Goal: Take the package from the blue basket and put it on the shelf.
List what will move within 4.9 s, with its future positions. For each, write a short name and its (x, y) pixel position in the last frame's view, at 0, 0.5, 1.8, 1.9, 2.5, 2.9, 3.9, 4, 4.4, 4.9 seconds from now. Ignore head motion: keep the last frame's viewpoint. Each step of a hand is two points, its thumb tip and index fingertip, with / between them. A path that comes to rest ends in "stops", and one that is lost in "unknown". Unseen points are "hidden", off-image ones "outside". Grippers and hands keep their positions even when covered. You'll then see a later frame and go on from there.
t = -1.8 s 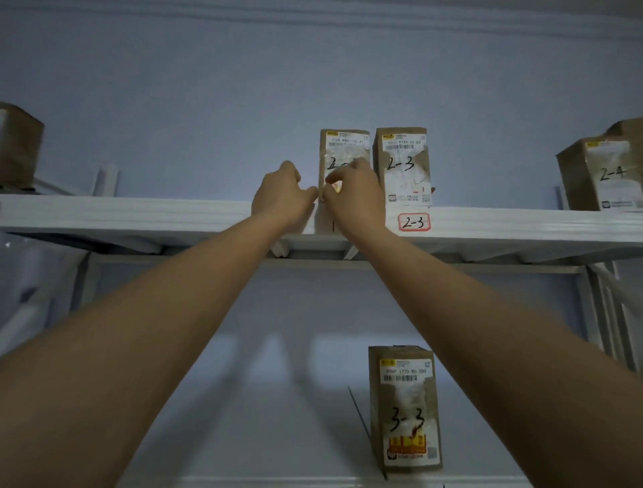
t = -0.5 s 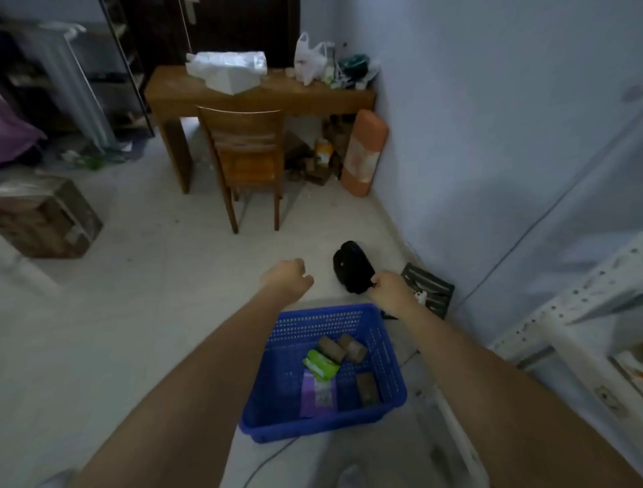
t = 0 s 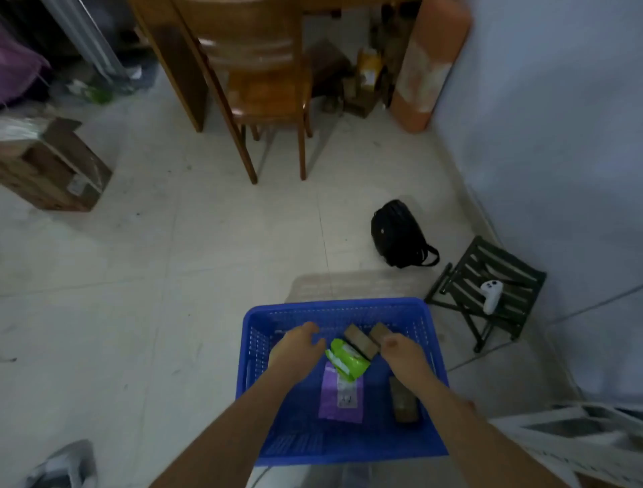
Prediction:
purple mailer bag: (342, 392) (342, 392) (335, 402) (332, 394) (330, 246) outside hidden hidden hidden hidden
left hand: (324, 336)/(316, 328) (319, 370)/(314, 372) (323, 386)/(324, 381) (320, 381)/(323, 373) (308, 238)/(309, 218) outside unknown
right hand: (385, 344)/(395, 355) (371, 393)/(371, 396) (345, 394)/(346, 396) (344, 390)/(345, 388) (352, 246)/(349, 234) outside unknown

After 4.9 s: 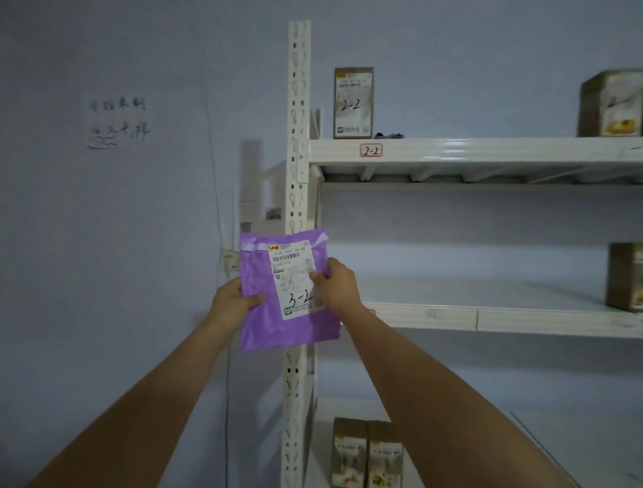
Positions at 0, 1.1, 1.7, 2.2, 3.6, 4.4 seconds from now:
purple mailer bag: (288, 289) (384, 276) (365, 284) (364, 293) (360, 298) hidden
left hand: (265, 299)/(264, 283) (364, 275)/(362, 267) (349, 278)/(342, 273) (350, 286)/(336, 272) outside outside
right hand: (316, 273)/(323, 280) (413, 271)/(417, 266) (393, 289)/(395, 278) (388, 293)/(390, 294) (261, 454)/(261, 444) outside

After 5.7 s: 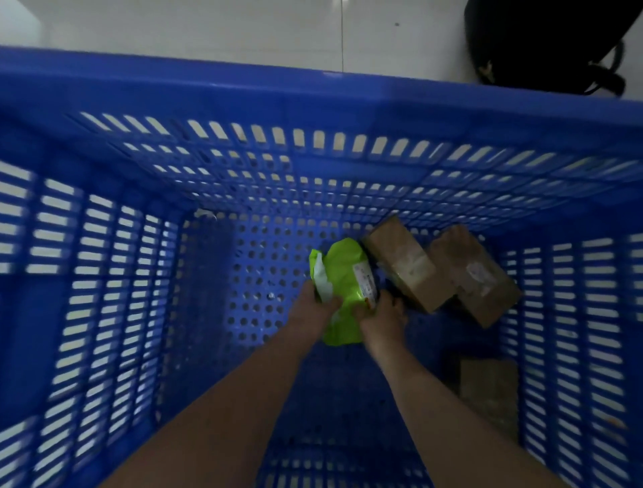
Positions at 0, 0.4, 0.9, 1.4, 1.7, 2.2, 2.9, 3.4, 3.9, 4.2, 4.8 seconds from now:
green mailer bag: (343, 290) (332, 311) hidden hidden hidden hidden hidden hidden hidden hidden hidden
left hand: (338, 297)/(326, 286) (298, 321)/(304, 295) unknown
right hand: (356, 302)/(377, 290) (344, 332)/(357, 320) unknown

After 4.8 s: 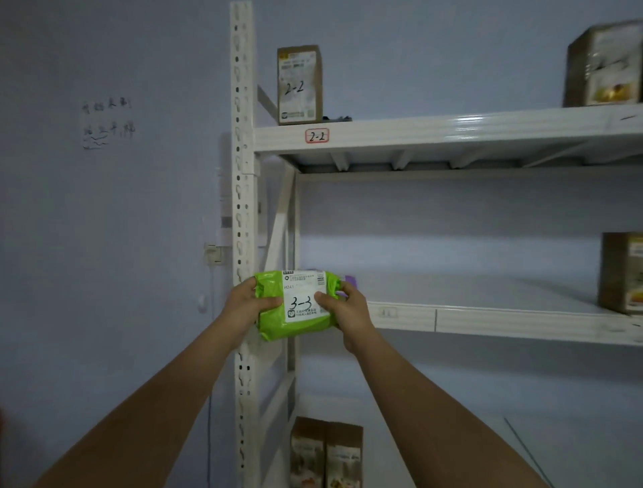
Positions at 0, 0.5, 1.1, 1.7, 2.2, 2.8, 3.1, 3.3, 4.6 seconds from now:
green mailer bag: (298, 303) (535, 305) (557, 277) (551, 298) (559, 297) (552, 303) hidden hidden hidden
left hand: (282, 302)/(278, 283) (505, 302)/(502, 279) (535, 271)/(527, 259) (541, 288)/(504, 283) (530, 278)/(506, 279) (334, 352)/(329, 361) outside outside outside
right hand: (315, 298)/(322, 289) (549, 303)/(559, 294) (580, 281)/(587, 272) (571, 292)/(582, 289) (582, 283)/(579, 276) (382, 345)/(374, 346) (236, 469)/(231, 464) outside outside

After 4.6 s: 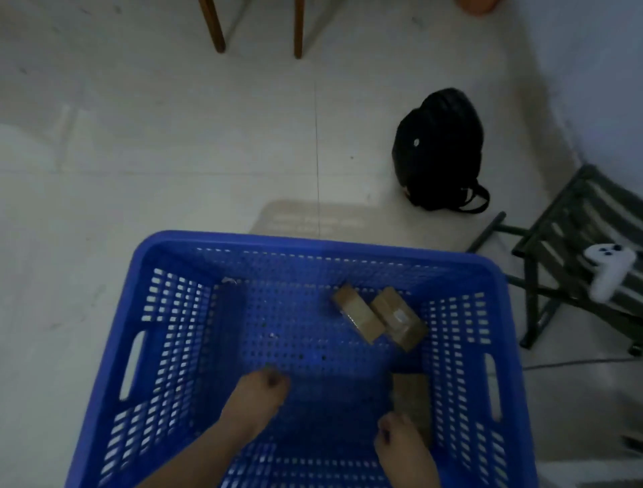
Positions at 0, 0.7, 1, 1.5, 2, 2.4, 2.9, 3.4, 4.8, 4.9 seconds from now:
small cardboard box marked 4-3: (359, 313) (346, 315) (334, 312) (316, 280) (291, 41) hidden hidden hidden hidden hidden
left hand: (286, 380)/(282, 397) (292, 352)/(292, 363) (307, 335)/(307, 347) (335, 270)/(311, 277) (277, 46)/(256, 25) unknown
right hand: (380, 424)/(377, 426) (351, 340)/(366, 320) (339, 338)/(354, 316) (332, 321)/(349, 288) (371, 143)/(377, 97) unknown

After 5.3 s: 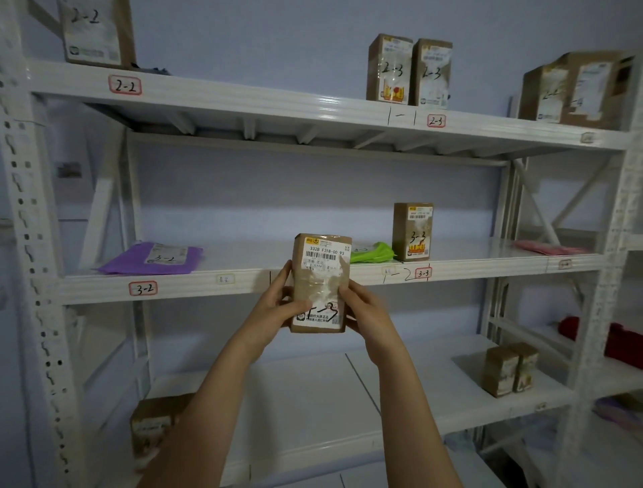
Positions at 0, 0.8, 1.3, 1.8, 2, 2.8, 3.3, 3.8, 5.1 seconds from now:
small cardboard box marked 4-3: (321, 283) (417, 276) (523, 279) (581, 324) (597, 334) (416, 376) (399, 397) (396, 393) hidden
left hand: (311, 301)/(296, 259) (405, 292)/(397, 258) (517, 300)/(497, 262) (578, 347)/(550, 315) (594, 357)/(567, 327) (414, 401)/(401, 371) (397, 421)/(387, 393) (391, 423)/(365, 392) outside
right hand: (340, 289)/(327, 282) (439, 283)/(432, 279) (555, 289)/(543, 279) (617, 336)/(600, 323) (632, 347)/(616, 334) (429, 385)/(424, 370) (409, 415)/(401, 396) (409, 412)/(405, 392) outside

